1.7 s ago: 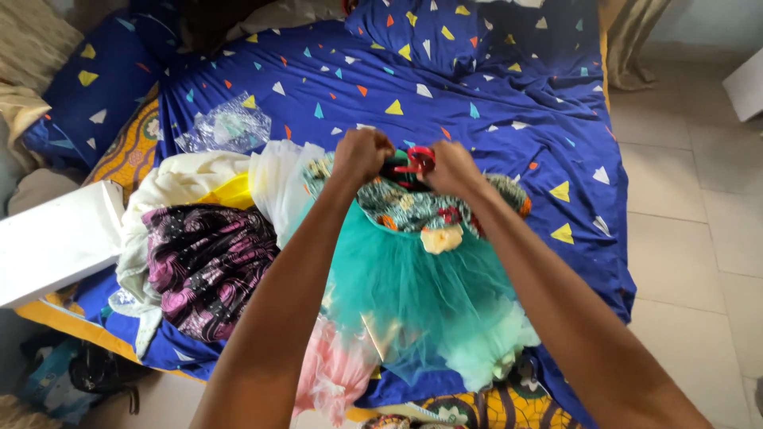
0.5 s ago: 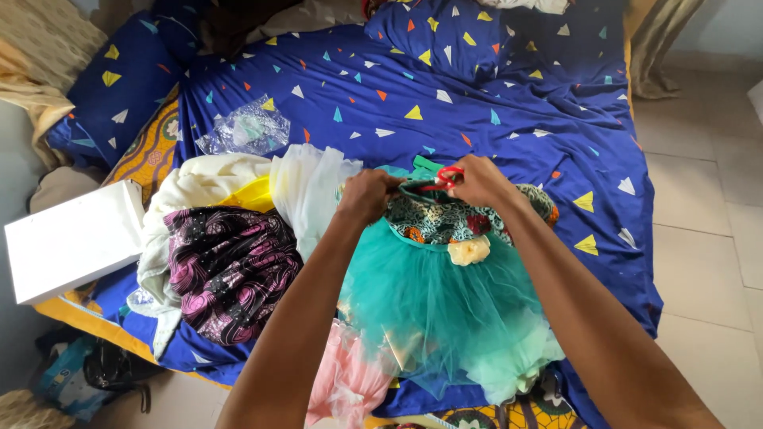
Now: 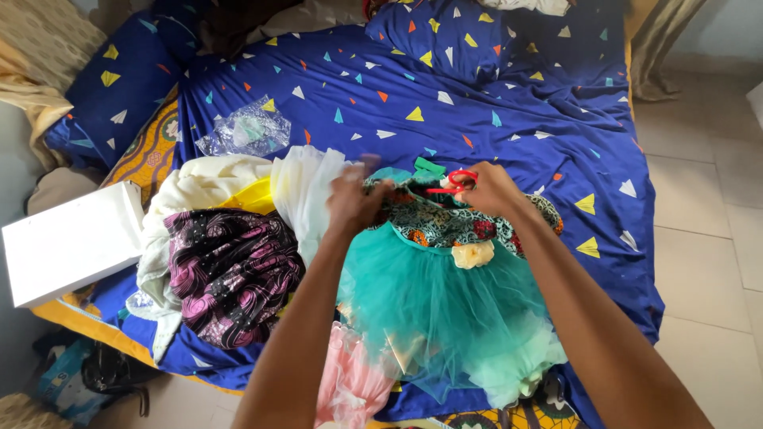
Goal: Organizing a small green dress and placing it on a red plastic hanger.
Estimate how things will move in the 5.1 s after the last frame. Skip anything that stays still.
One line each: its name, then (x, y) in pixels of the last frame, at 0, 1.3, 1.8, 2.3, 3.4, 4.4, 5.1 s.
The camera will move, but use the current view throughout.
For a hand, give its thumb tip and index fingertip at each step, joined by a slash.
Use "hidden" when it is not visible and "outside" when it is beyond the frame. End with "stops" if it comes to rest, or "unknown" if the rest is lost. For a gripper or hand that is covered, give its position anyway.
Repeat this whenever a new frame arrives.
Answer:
red plastic hanger: (455, 187) (461, 194) (465, 193) (455, 196) (461, 187) (434, 197) (425, 197)
left hand: (382, 185)/(364, 175) (397, 189)/(397, 189) (392, 191)/(393, 186) (390, 209)/(384, 201) (440, 202)/(442, 172) (444, 206)/(430, 200) (433, 201)/(424, 199)
right hand: (461, 198)/(452, 183) (460, 201)/(467, 194) (459, 202)/(456, 194) (449, 205)/(444, 195) (454, 198)/(456, 187) (514, 219)/(509, 216) (536, 217)/(528, 211)

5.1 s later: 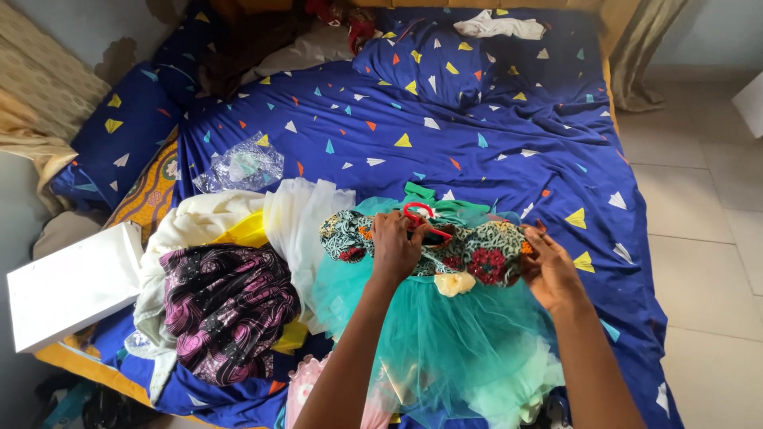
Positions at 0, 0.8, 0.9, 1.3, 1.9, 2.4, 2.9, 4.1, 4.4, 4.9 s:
red plastic hanger: (418, 223) (399, 216) (396, 216) (397, 219) (411, 231) (408, 229) (412, 234) (406, 237) (413, 241) (409, 234)
left hand: (427, 227)/(418, 225) (411, 219)/(405, 219) (411, 219)/(405, 219) (412, 224)/(408, 224) (424, 235)/(417, 234) (422, 232)/(408, 231) (452, 248)/(436, 254) (436, 246)/(425, 257) (412, 259)/(406, 253) (378, 243)/(367, 229)
right hand: (531, 236)/(524, 230) (504, 257)/(495, 253) (497, 257)/(486, 254) (489, 255)/(481, 251) (485, 252)/(471, 244) (493, 266)/(486, 256) (498, 275)/(487, 263) (463, 230)/(473, 215) (413, 238)/(409, 227) (404, 227)/(405, 221)

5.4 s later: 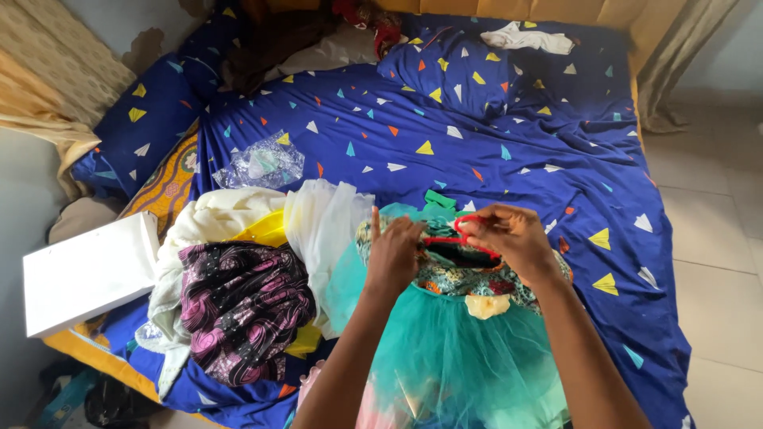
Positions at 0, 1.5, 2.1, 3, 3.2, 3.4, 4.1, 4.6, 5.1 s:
green tulle dress with patterned bodice: (451, 312) (441, 322) (438, 323) (442, 315) (440, 323) (438, 321) (439, 303) (442, 312) (433, 305)
red plastic hanger: (463, 237) (446, 307) (450, 311) (445, 291) (443, 313) (442, 314) (440, 319) (431, 282) (435, 274)
left hand: (427, 265)/(421, 229) (401, 300)/(406, 292) (404, 300)/(407, 295) (408, 291)/(408, 263) (417, 257)/(424, 242) (428, 258)/(444, 247) (428, 267)/(439, 254) (429, 254)/(434, 236) (429, 256)/(436, 244)
right hand: (470, 227)/(467, 223) (443, 282)/(436, 277) (450, 272)/(450, 273) (454, 258)/(451, 259) (455, 260)/(452, 264) (453, 258)/(453, 262) (448, 247)/(447, 246) (440, 241)/(440, 234) (442, 235)/(444, 232)

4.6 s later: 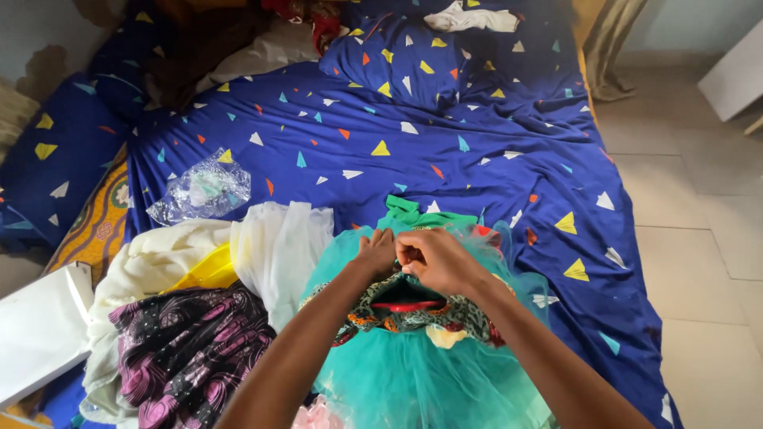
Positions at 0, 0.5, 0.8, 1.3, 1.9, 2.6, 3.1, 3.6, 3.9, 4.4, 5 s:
green tulle dress with patterned bodice: (423, 340) (413, 343) (412, 348) (419, 372) (421, 373) (427, 384) (436, 392) (442, 399) (437, 395) (432, 356) (409, 363)
red plastic hanger: (408, 307) (410, 306) (416, 305) (418, 307) (403, 329) (426, 275) (439, 251) (431, 225) (424, 203) (400, 137) (326, 176)
left hand: (402, 270)/(404, 249) (402, 285)/(408, 269) (411, 281)/(410, 269) (391, 322)/(392, 302) (388, 299)/(387, 295) (373, 309)/(375, 300) (381, 313)/(372, 277) (421, 278)/(398, 223) (440, 220)/(415, 206) (439, 156)/(387, 163) (361, 253)/(318, 202)
right hand: (411, 269)/(410, 262) (413, 263)/(415, 260) (424, 267)/(415, 262) (421, 261)/(427, 257) (398, 346)/(398, 315) (428, 252)/(415, 254) (445, 217)/(431, 223) (437, 181)/(413, 178) (456, 172)/(429, 149) (562, 168)/(553, 135) (552, 128)/(542, 94)

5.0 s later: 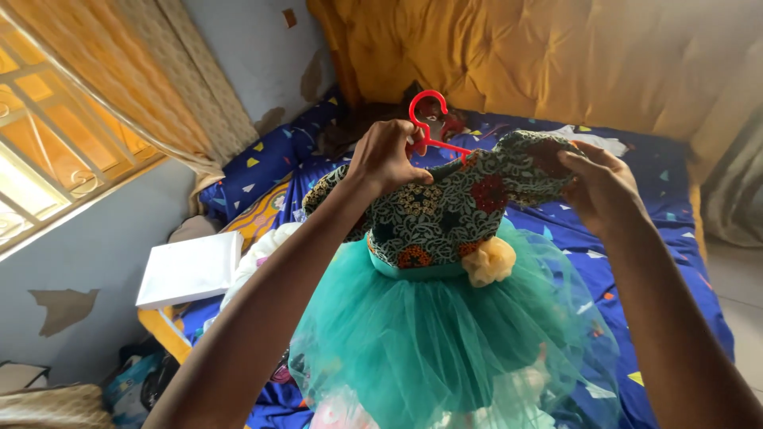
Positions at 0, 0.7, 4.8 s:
green tulle dress with patterned bodice: (439, 280) (426, 270) (412, 257)
red plastic hanger: (423, 137) (422, 123) (397, 91)
left hand: (429, 182)/(416, 150) (444, 126)/(414, 136) (410, 90)/(389, 96)
right hand: (565, 155)/(567, 140) (580, 160)/(567, 152) unknown

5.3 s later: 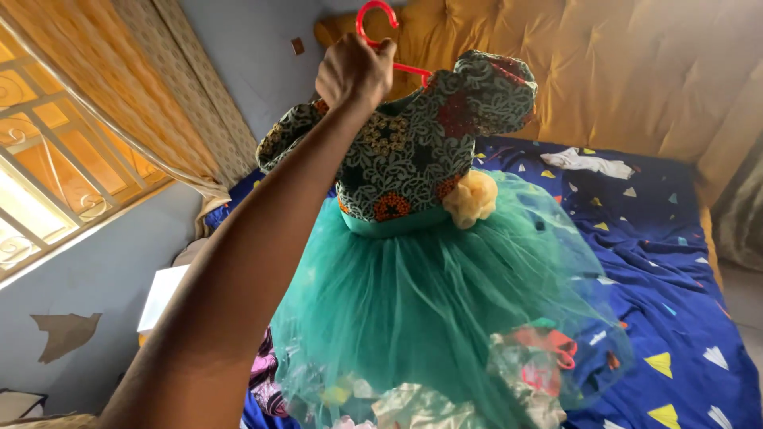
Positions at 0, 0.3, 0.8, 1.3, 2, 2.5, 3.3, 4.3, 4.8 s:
green tulle dress with patterned bodice: (417, 236) (415, 235) (405, 242) (410, 260) (425, 242) (437, 256) (457, 248) (477, 215) (458, 225)
red plastic hanger: (374, 54) (380, 51) (394, 66) (386, 84) (410, 67) (409, 83) (449, 57) (456, 21) (451, 34)
left hand: (391, 43)/(371, 67) (393, 39)/(373, 63) (403, 56)/(384, 80) (393, 70)/(377, 97) (421, 58)/(403, 79) (431, 76)/(411, 104) (464, 48)/(469, 57) (461, 103)/(450, 23) (471, 121)/(450, 38)

